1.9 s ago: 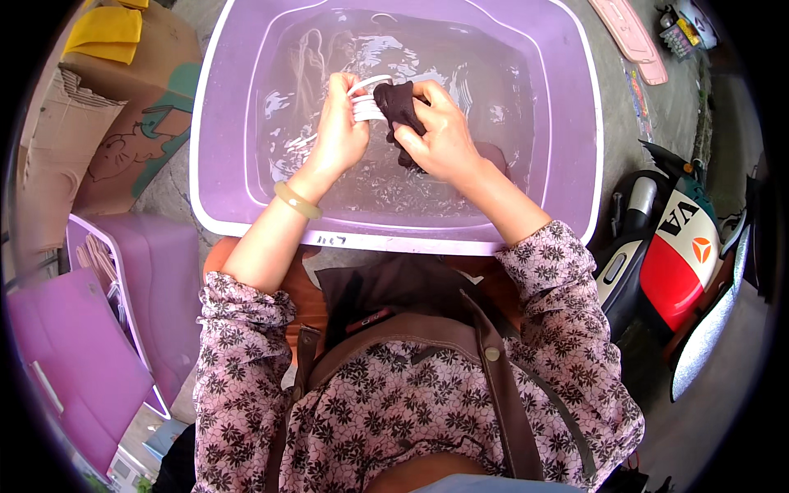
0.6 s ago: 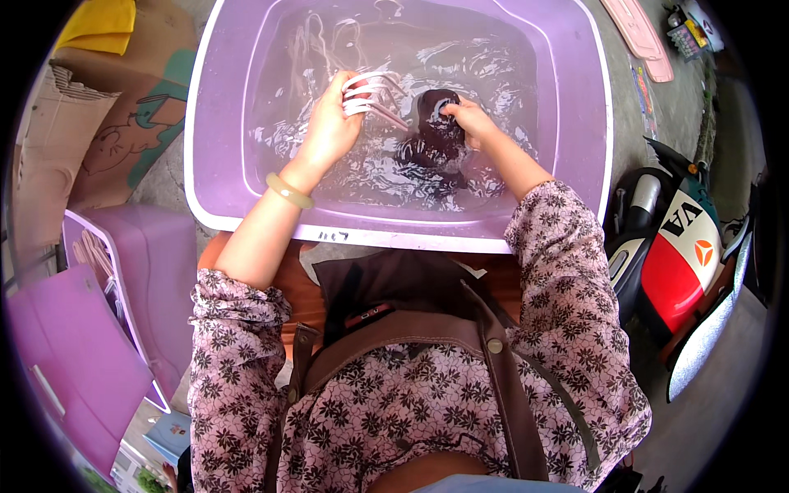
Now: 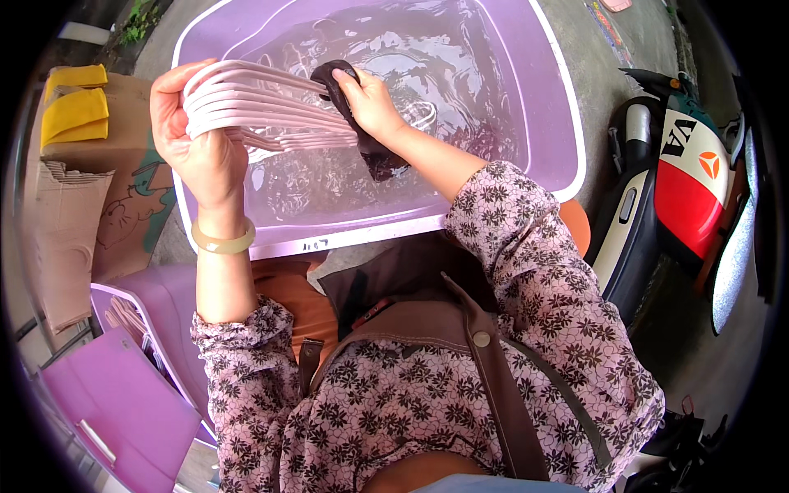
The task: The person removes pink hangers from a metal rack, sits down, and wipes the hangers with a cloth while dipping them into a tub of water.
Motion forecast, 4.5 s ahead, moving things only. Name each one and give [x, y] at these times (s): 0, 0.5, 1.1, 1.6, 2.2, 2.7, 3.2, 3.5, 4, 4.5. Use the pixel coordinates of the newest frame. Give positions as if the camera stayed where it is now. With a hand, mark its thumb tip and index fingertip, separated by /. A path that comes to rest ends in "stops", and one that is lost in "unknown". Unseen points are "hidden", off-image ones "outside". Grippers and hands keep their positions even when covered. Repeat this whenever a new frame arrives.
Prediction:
bunch of pink hangers: [271, 108] [243, 117] [244, 79] [297, 71] [363, 87] [373, 62] [392, 50] [403, 44] [447, 20] [394, 61]
dark brown cloth: [364, 123] [418, 142] [406, 154] [406, 154] [417, 157] [412, 177] stops
left hand: [208, 89]/[195, 66] [106, 101]/[109, 81] [95, 18]/[101, 5] [159, 26]/[160, 34] [392, 150]/[384, 143] [433, 116]/[436, 102] [424, 139]/[425, 143] [440, 118]/[445, 126] [402, 145]/[396, 145] [410, 86]/[409, 88]
right hand: [340, 74]/[335, 79] [415, 103]/[415, 102] [331, 128]/[332, 26] [382, 64]/[393, 62] [397, 89]/[415, 99] [398, 33]/[436, 51] unknown

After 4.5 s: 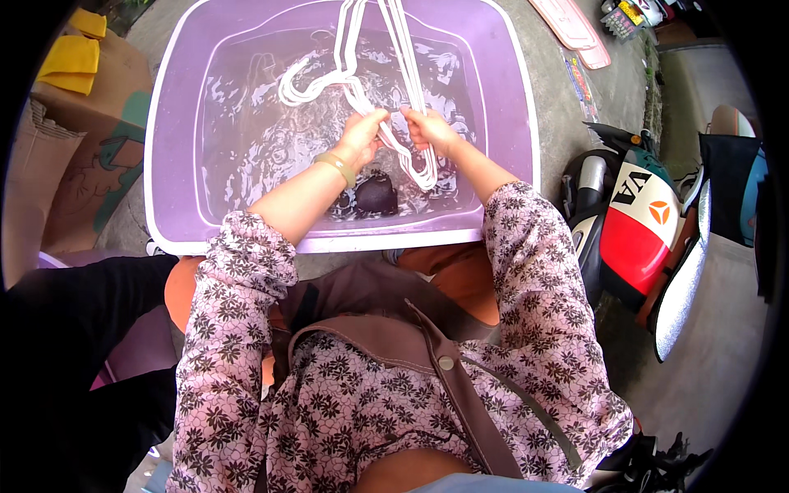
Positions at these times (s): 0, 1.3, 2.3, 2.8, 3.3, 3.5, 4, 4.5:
bunch of pink hangers: [376, 86] [398, 102] [343, 87] [366, 103] [353, 96] [341, 73] [287, 77] [298, 86]
dark brown cloth: [374, 195] [374, 195] [374, 195] [374, 195] [374, 195] [374, 195] [374, 195] [385, 143]
left hand: [386, 113]/[384, 114] [397, 63]/[408, 61] [401, 101]/[400, 94] [332, 27]/[362, 27] [302, 40]/[313, 29] [315, 31]/[341, 22] [265, 46]/[285, 33] [333, 66]/[341, 55]
right hand: [401, 110]/[412, 124] [407, 130]/[385, 146] [394, 158]/[406, 148] [427, 172]/[425, 157] [480, 119]/[452, 116] [465, 107]/[446, 105] [370, 198]/[365, 186] [379, 95]/[376, 86]

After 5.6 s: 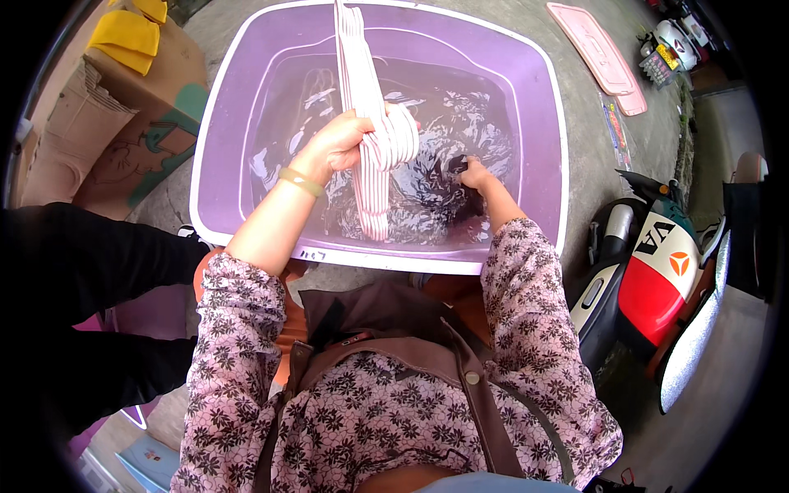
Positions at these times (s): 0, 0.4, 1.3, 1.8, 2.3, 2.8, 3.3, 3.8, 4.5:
bunch of pink hangers: [367, 123] [409, 144] [431, 161] [432, 131] [404, 140] [413, 138] [381, 165] [335, 148] [81, 190]
dark brown cloth: [450, 187] [418, 108] [495, 124] [444, 177] [435, 123] [482, 130] [434, 165] stops
left hand: [389, 111]/[403, 109] [419, 146]/[426, 139] [414, 208]/[435, 191] [424, 176]/[444, 156] [423, 150]/[427, 144] [419, 178]/[443, 154] [408, 138]/[421, 150] [336, 38]/[333, 30] [108, 109]/[104, 89]
right hand: [456, 174]/[461, 156] [417, 125]/[418, 99] [491, 78]/[481, 80] [440, 149]/[441, 138] [432, 121]/[434, 105] [498, 110]/[510, 95] [457, 128]/[457, 120] [402, 134]/[422, 124] [412, 164]/[412, 137]

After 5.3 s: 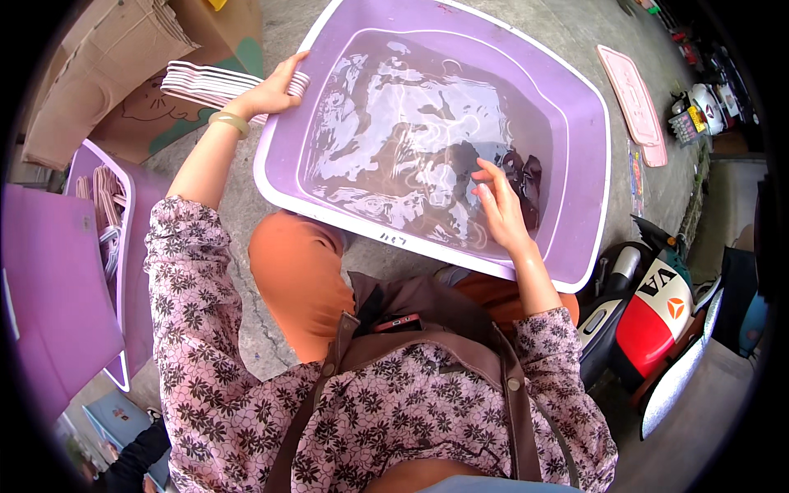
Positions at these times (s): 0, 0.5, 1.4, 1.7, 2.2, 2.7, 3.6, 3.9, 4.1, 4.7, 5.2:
bunch of pink hangers: [228, 89] [242, 73] stops
bunch of pink hangers: [419, 154] [419, 154] [467, 164] [490, 163] [518, 146] [509, 175] [474, 140] [444, 116] [427, 127] [362, 115] [385, 129]
left hand: [296, 96]/[308, 53] [379, 92]/[370, 36] [435, 144]/[434, 115] [449, 161]/[447, 155] [458, 109]/[457, 99] [531, 129]/[524, 143] [469, 87]/[470, 80] [423, 48]/[423, 29] [436, 90]/[446, 79] [362, 77]/[366, 89] [374, 72]/[372, 86]
right hand: [486, 187]/[484, 163] [445, 196]/[451, 182] [483, 174]/[484, 178] [529, 197]/[524, 192] [573, 162]/[564, 151] [546, 175]/[550, 169] [539, 114]/[529, 114] [539, 115]/[532, 120] [500, 112]/[495, 117] [416, 123]/[423, 118] [459, 112]/[459, 118]

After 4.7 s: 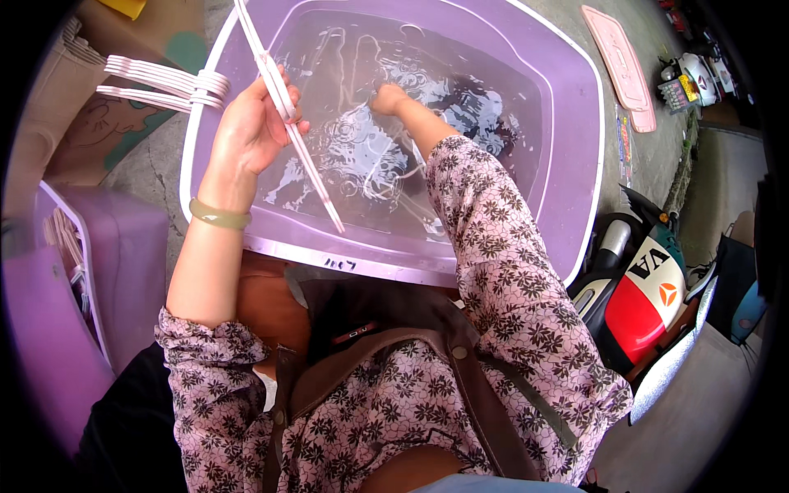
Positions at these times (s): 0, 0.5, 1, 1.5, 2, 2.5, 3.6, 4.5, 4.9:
bunch of pink hangers: [286, 111] [309, 130] [327, 121] [368, 109] [366, 137] [341, 125] [313, 123] [386, 130] [378, 133]
pink hanger: hidden hidden hidden hidden hidden hidden [418, 101] [535, 138] [560, 95]
left hand: [277, 67]/[283, 82] [285, 61]/[283, 80] [316, 56]/[325, 67] [392, 95]/[411, 81] [354, 50]/[382, 73] [325, 62]/[344, 69] [314, 69]/[330, 66] [380, 83]/[388, 80] [362, 78]/[384, 77]
right hand: [371, 99]/[380, 91] [413, 87]/[416, 93] [576, 85]/[564, 79] [514, 112]/[501, 109] [383, 46]/[360, 20] [404, 163]/[406, 164] [399, 83]/[395, 91] [616, 64]/[597, 50] [707, 91]/[673, 54]

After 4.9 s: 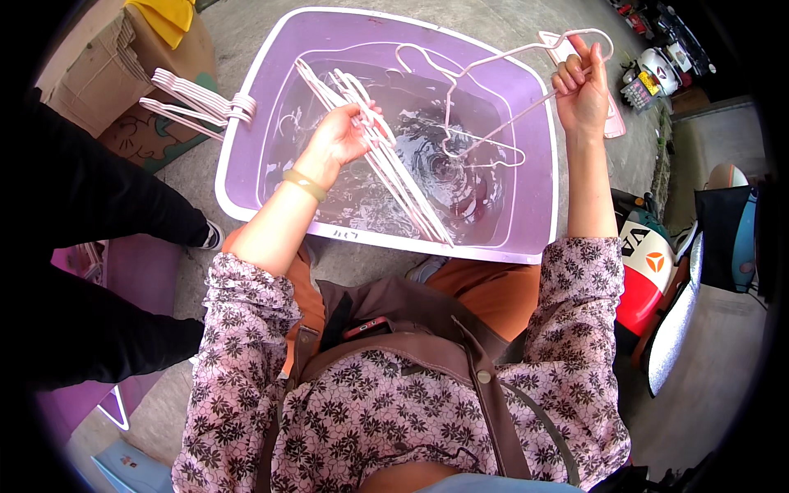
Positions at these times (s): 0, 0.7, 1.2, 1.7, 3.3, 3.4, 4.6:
bunch of pink hangers: [372, 145] [379, 134] [371, 124] [379, 123] [374, 154] stops
pink hanger: [481, 150] [481, 150] [481, 150] [481, 150] [472, 151] [470, 150] [455, 119]
left hand: [359, 105]/[374, 104] [356, 98]/[367, 95] [355, 90]/[357, 86] [357, 87]/[367, 84] [360, 119]/[371, 113] stops
right hand: [596, 49]/[565, 36] [482, 167]/[476, 151] [486, 160]/[467, 153] [519, 163]/[486, 155] [545, 168]/[530, 138] [537, 165]/[522, 135] [514, 144]/[501, 119]

